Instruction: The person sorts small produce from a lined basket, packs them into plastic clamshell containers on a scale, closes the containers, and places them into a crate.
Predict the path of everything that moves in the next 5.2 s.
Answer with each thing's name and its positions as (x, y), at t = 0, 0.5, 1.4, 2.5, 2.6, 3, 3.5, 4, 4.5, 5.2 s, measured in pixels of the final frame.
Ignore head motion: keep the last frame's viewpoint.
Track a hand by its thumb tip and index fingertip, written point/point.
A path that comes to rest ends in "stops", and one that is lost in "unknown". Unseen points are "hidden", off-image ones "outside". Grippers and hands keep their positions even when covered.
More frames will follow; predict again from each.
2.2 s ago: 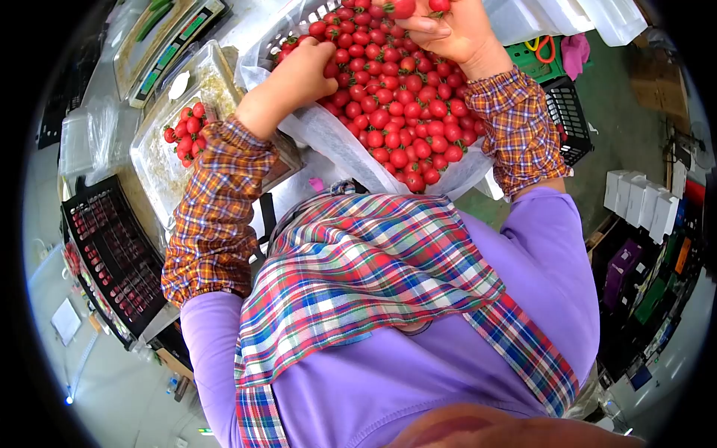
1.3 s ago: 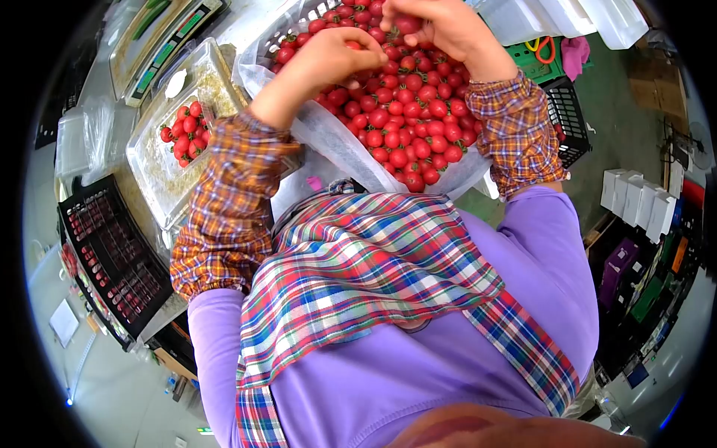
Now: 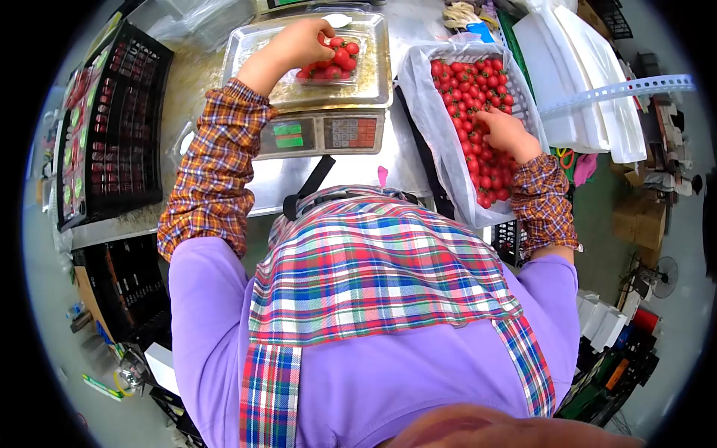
clear plastic clamshell container: (329, 57) (329, 57) (329, 57) (329, 57) (329, 57) (329, 57) (329, 57) (329, 57) (361, 21) (358, 34)
clear plastic clamshell container: (186, 143) (186, 143) (206, 157) (194, 142) stops
handful of cherry tomatoes: hidden hidden (510, 101) (456, 2) (484, 24) (491, 67) (426, 75) (442, 76) (460, 79) (417, 86)
left hand: (333, 52)/(330, 34) (319, 33)/(320, 26) (205, 138)/(210, 131) (217, 174)/(220, 168) (213, 175)/(217, 168) (205, 151)/(209, 144) (334, 66)/(327, 58) (325, 46)/(310, 24) outside (314, 32)/(308, 36)
right hand: (486, 135)/(476, 118) (496, 137)/(489, 121) (494, 102)/(506, 98) (485, 12)/outside (525, 36)/(495, 10) (486, 55)/(473, 62) (415, 54)/(412, 54) (432, 56)/(429, 52) (451, 49)/(448, 47) (398, 50)/(397, 61)

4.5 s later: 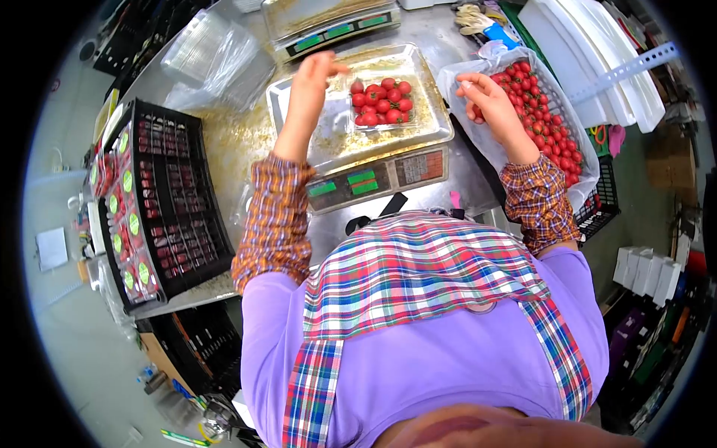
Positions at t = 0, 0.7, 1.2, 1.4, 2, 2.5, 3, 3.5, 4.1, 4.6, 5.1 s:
clear plastic clamshell container: (381, 97) (381, 101) (382, 101) (384, 101) (384, 101) (376, 84) (214, 116) (106, 149) (116, 143) stops
clear plastic clamshell container: (247, 208) (247, 208) (247, 208) (247, 208) (247, 208) (247, 208) (247, 208) (247, 208) (247, 208) (268, 217) (272, 218)
handful of cherry tomatoes: (476, 111) (442, 129) (444, 128) (443, 129) (437, 130) (430, 126) (421, 140) (410, 157) (475, 164) (500, 172) (546, 179)
left hand: (328, 58)/(335, 56) (335, 102)/(329, 105) (350, 113)/(343, 107) (351, 117)/(348, 114) (345, 107)/(347, 111) (327, 107)/(323, 95) (194, 151)/(208, 119) (91, 161)/(101, 153) (224, 191)/(219, 185) (302, 241)/(295, 241) (287, 227)/(287, 222)
right hand: (461, 86)/(457, 82) (416, 102)/(416, 107) (419, 103)/(425, 99) (419, 105)/(423, 99) (419, 121)/(420, 114) (411, 114)/(411, 103) (267, 154)/(267, 128) (387, 137)/(379, 124) (466, 141)/(458, 132) (491, 151)/(483, 144) (540, 157)/(532, 148)

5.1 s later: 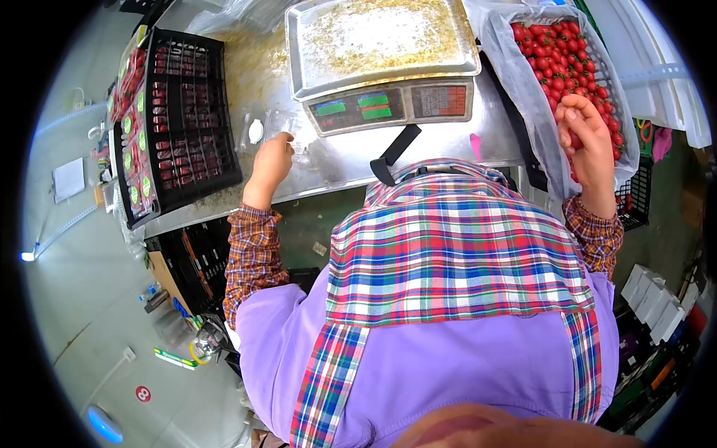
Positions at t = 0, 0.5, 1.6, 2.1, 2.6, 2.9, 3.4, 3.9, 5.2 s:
clear plastic clamshell container: (274, 134) (264, 133) (418, 13) stops
handful of cherry tomatoes: (574, 138) (585, 108) (624, 107) (629, 115) (627, 107) (627, 102) (604, 80) hidden (446, 6)
handful of cherry tomatoes: hidden hidden hidden hidden hidden hidden (584, 46) hidden (384, 26)
left hand: (287, 144)/(289, 139) (288, 135)/(276, 142) (537, 68)/(539, 48) (576, 69)/(573, 69) (570, 65)/(562, 63) (586, 78)/(566, 71) (606, 44)/(605, 52) (564, 79)/(557, 69) outside/(397, 7)
right hand: (570, 110)/(562, 98) (578, 109)/(585, 89) (634, 96)/(619, 95) (636, 100)/(627, 95) (570, 106)/(579, 98) (636, 91)/(621, 84) (600, 75)/(597, 81) (583, 96)/(589, 93) outside

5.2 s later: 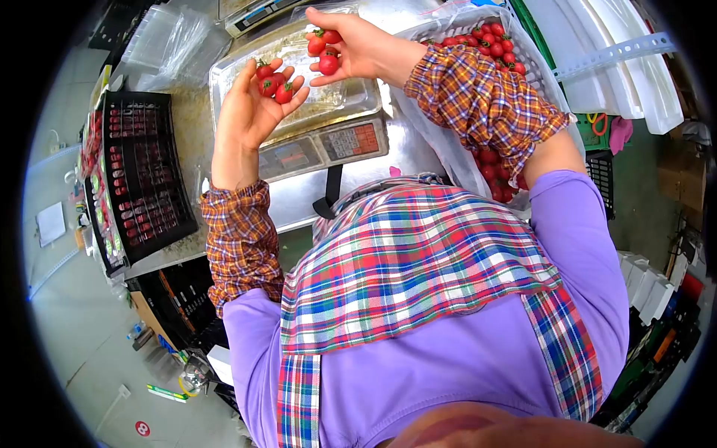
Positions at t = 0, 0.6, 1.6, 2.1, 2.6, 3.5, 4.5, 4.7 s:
handful of cherry tomatoes: (325, 49) (314, 67) hidden hidden hidden hidden hidden hidden
handful of cherry tomatoes: (273, 84) (308, 89) hidden hidden hidden hidden hidden hidden
handful of cherry tomatoes: hidden hidden hidden hidden (482, 98) hidden (468, 72) (475, 76)
handful of cherry tomatoes: hidden hidden hidden (517, 106) (535, 111) (569, 124) (578, 121) (580, 120)
left hand: (252, 63)/(282, 63) (261, 45)/(282, 47) (471, 121)/(482, 116) (476, 115)/(480, 108) (483, 97)/(480, 95) (488, 104)/(493, 99) (492, 52)/(490, 61) (509, 88)/(511, 84)
right hand: (306, 15)/(313, 41) (330, 27)/(328, 27) (514, 107)/(511, 101) (520, 106)/(515, 99) (507, 128)/(511, 119) (573, 89)/(564, 106) (534, 127)/(532, 122) (584, 110)/(569, 103)

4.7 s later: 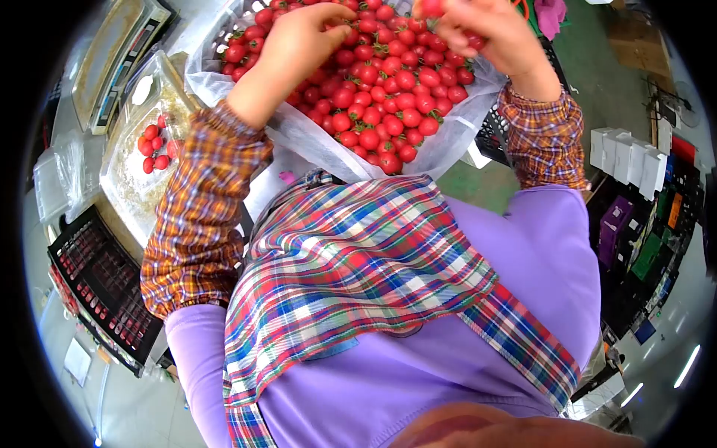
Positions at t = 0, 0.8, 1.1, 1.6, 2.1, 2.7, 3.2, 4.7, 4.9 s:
handful of cherry tomatoes: (285, 46) (323, 44) (337, 45) (274, 39) (271, 60) (270, 89) (285, 119) (147, 169) hidden
handful of cherry tomatoes: (453, 22) hidden hidden (391, 33) (464, 21) (409, 14) (359, 14) (150, 148) hidden
left hand: (350, 26)/(353, 18) (408, 61)/(413, 49) (346, 11)/(371, 16) (275, 1)/(292, 8) outside (260, 60)/(295, 40) (284, 65)/(312, 59) (100, 174)/(102, 163) (127, 153)/(119, 143)
right hand: (449, 4)/(426, 5) outside (443, 0)/outside (396, 28)/(392, 37) outside (357, 7)/(362, 3) (358, 21)/(339, 13) (108, 112)/(112, 117) (183, 2)/(172, 4)

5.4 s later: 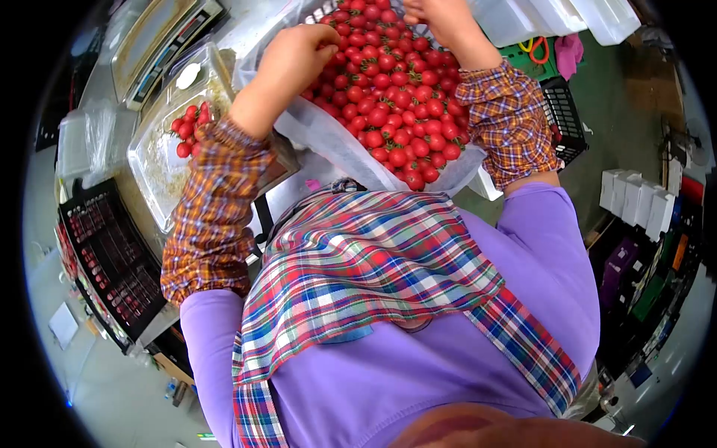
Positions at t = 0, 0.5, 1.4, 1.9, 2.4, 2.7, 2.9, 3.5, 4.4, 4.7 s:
handful of cherry tomatoes: hidden hidden (432, 10) (403, 15) (381, 20) hidden hidden hidden (415, 19) hidden
left hand: (332, 48)/(330, 42) (359, 69)/(341, 65) outside (372, 43)/(373, 40) (378, 42)/(378, 41) (385, 47)/(381, 38) (367, 26)/(363, 28) (325, 3)/(332, 12) (347, 7)/(339, 5) outside/(336, 14)
right hand: outside (386, 31)/(391, 32) outside outside (389, 20)/(391, 19) (391, 32)/(393, 25) (394, 34)/(397, 25) (386, 20)/(392, 17) outside/(394, 4) (395, 44)/(396, 41)

